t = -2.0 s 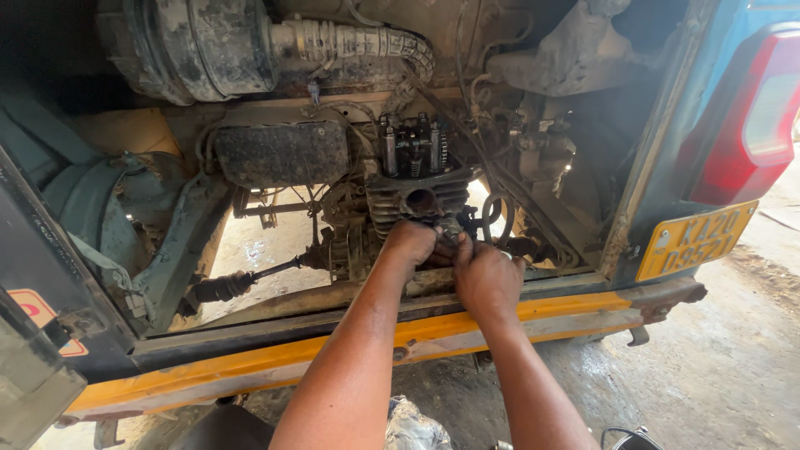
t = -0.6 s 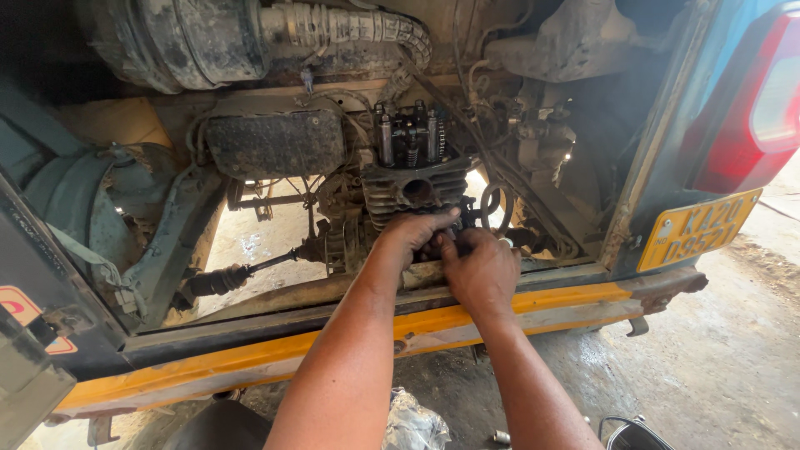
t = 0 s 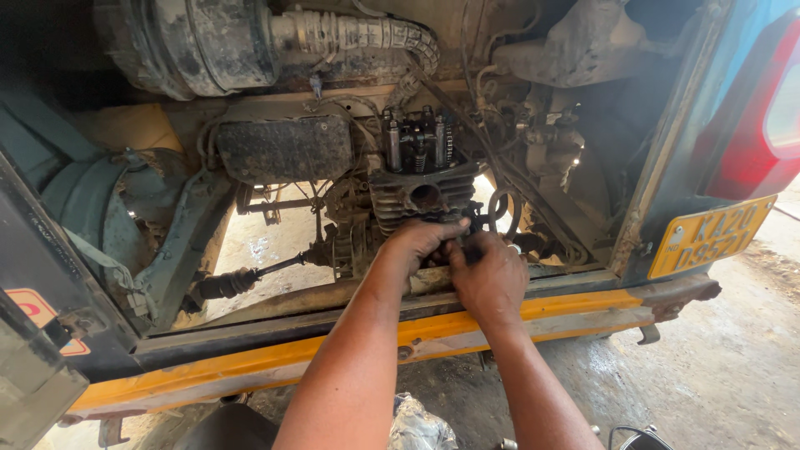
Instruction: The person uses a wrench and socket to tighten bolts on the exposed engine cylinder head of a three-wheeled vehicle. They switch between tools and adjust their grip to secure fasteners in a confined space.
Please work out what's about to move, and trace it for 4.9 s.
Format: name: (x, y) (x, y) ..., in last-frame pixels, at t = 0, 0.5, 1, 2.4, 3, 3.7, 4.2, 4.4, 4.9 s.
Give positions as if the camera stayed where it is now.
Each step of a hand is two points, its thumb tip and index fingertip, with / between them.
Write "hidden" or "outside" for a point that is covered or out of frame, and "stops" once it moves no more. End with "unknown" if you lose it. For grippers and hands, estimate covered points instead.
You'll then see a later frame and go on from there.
left hand: (465, 226)/(451, 244) (461, 223)/(446, 243) (460, 222)/(450, 242) (456, 222)/(458, 237) (438, 222)/(451, 236) (469, 228)/(480, 229) (474, 231)/(476, 234) (472, 229)/(473, 230) (479, 232)/(475, 234)
right hand: (449, 242)/(467, 247) (450, 243)/(469, 249) (449, 244)/(467, 250) (454, 242)/(469, 248) (469, 240)/(482, 249) (488, 236)/(500, 244) (472, 241)/(492, 247) (468, 248)/(491, 254) (473, 247)/(489, 257)

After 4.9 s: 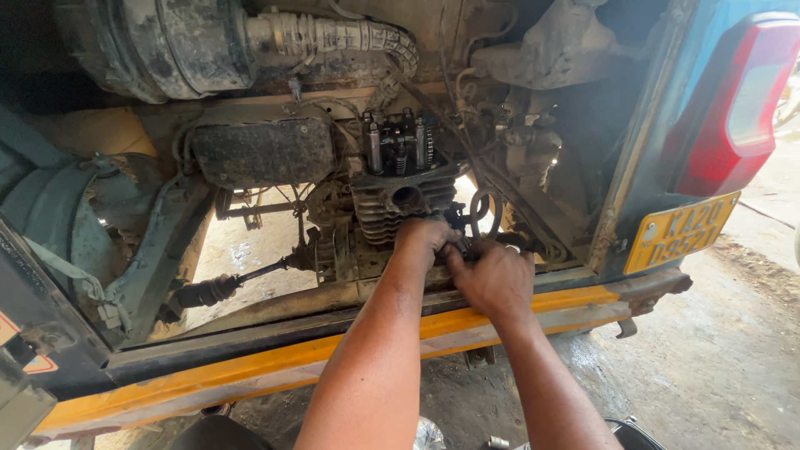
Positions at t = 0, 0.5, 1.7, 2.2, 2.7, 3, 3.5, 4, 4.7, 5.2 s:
left hand: (461, 233)/(457, 235) (462, 234)/(455, 235) (453, 232)/(454, 235) (449, 230)/(451, 233) (445, 234)/(441, 241) (442, 234)/(443, 238) (448, 233)/(448, 238) (432, 235)/(444, 236) (420, 220)/(418, 234) (427, 221)/(430, 227)
right hand: (455, 248)/(472, 258) (454, 250)/(471, 253) (450, 250)/(463, 260) (449, 250)/(466, 258) (448, 249)/(459, 258) (449, 252)/(462, 253) (452, 253)/(462, 250) (450, 255)/(464, 251) (443, 236)/(456, 238) (435, 241)/(450, 252)

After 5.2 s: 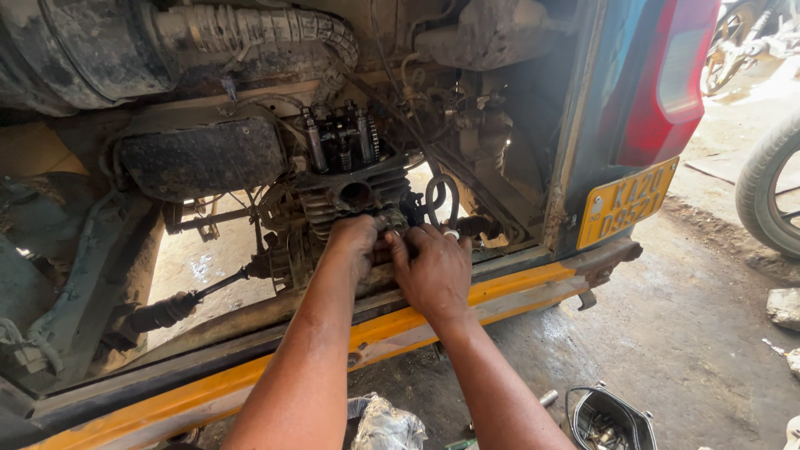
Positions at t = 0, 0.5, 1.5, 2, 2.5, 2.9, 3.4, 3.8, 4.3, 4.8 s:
left hand: (385, 215)/(389, 221) (390, 214)/(394, 223) (394, 219)/(383, 230) (396, 212)/(392, 233) (395, 221)/(394, 232) (393, 214)/(399, 229) (396, 217)/(397, 229) (402, 218)/(403, 224) (402, 218)/(396, 235) (393, 218)/(391, 234)
right hand: (391, 236)/(409, 246) (396, 242)/(408, 241) (424, 228)/(427, 222) (407, 222)/(411, 230) (407, 219)/(411, 233) (410, 220)/(407, 231) (412, 225)/(404, 235) (410, 226)/(404, 234) (411, 227)/(412, 233) (407, 219)/(401, 233)

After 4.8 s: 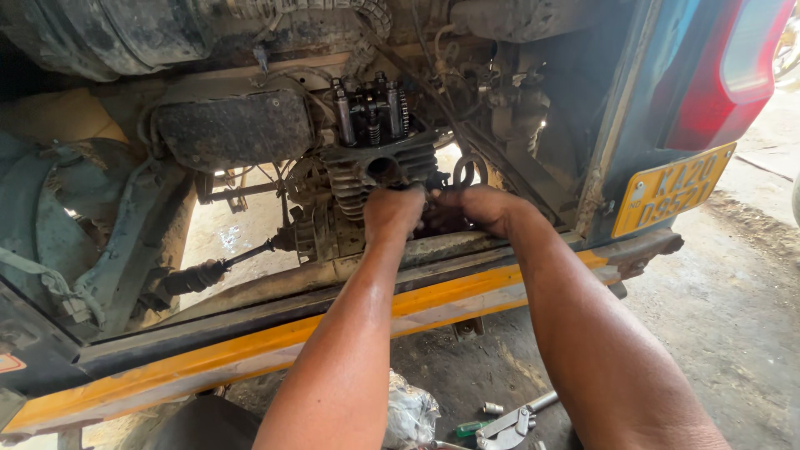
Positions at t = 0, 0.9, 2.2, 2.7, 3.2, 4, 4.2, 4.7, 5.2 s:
silver ratchet wrench: hidden hidden hidden hidden outside outside outside outside (522, 317)
left hand: (420, 196)/(416, 212) (419, 192)/(416, 209) (427, 197)/(419, 211) (425, 190)/(420, 211) (462, 208)/(452, 198) (440, 191)/(430, 196) (443, 194)/(434, 205) (437, 181)/(431, 184) (418, 212)/(412, 215)
right hand: (433, 198)/(426, 212) (432, 201)/(425, 216) (432, 203)/(427, 210) (437, 206)/(437, 211) (457, 196)/(453, 198) (645, 426)/(651, 433) (604, 417)/(608, 424) outside (518, 311)/(508, 308)

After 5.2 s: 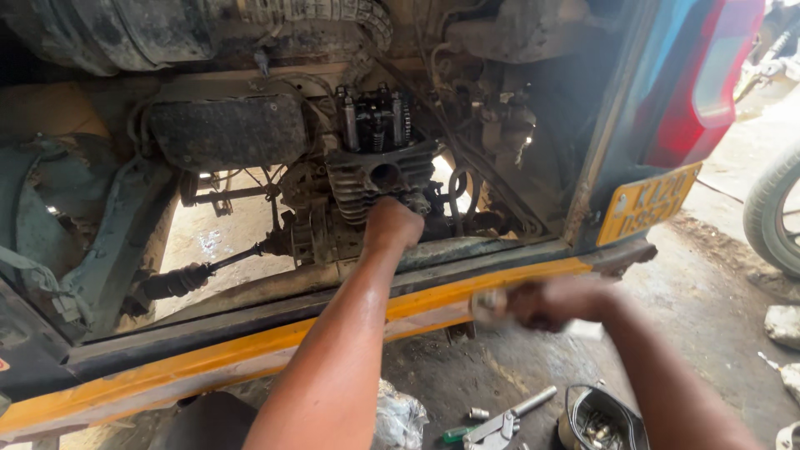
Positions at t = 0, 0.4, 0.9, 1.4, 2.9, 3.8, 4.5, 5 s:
silver ratchet wrench: (531, 315) (488, 206) (481, 183) (495, 194) (504, 220) (501, 229) (518, 310) outside
left hand: (412, 220)/(405, 224) (410, 218)/(402, 224) (411, 216)/(401, 220) (411, 212)/(401, 216) (426, 198)/(420, 224) (405, 200)/(388, 219) (419, 192)/(408, 201) (417, 191)/(404, 207)
right hand: (509, 317)/(498, 315) (456, 196)/(463, 197) (441, 177)/(451, 174) (441, 193)/(457, 186) (462, 194)/(476, 193) (453, 206)/(476, 213) (494, 327)/(462, 308) outside

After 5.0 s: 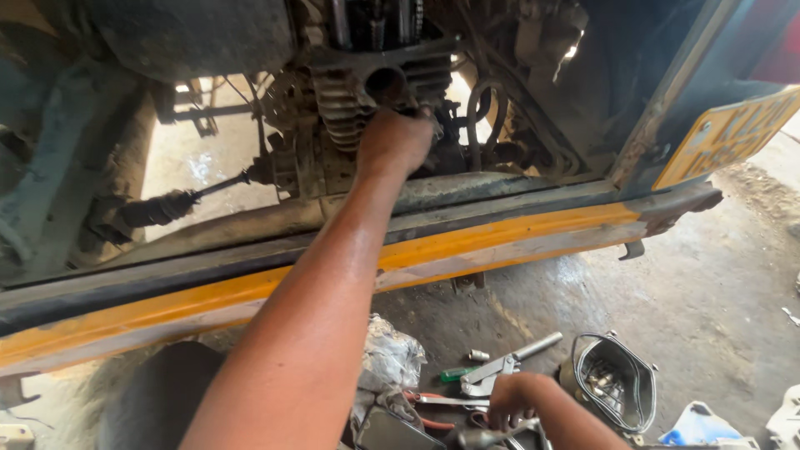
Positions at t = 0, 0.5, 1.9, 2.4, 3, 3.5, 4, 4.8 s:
silver ratchet wrench: (498, 435) (497, 405) (497, 405) (497, 405) (497, 405) (497, 405) (497, 405) hidden
green-handled screwdriver: (589, 424) (589, 424) (589, 424) (589, 424) (586, 414) (564, 408) (526, 397) (475, 87)
left hand: (429, 109)/(412, 130) (414, 117)/(424, 130) (418, 122)/(421, 132) (422, 117)/(415, 124) (412, 117)/(408, 130) (417, 128)/(422, 151) (413, 121)/(422, 139) (410, 134)/(416, 154)
right hand: (490, 428)/(505, 433) (496, 142)/(488, 145) (509, 296)/(534, 304) (604, 396)/(602, 389) (596, 427)/(630, 432) (566, 401)/(575, 381) (506, 370)/(489, 381) (468, 84)/(478, 68)

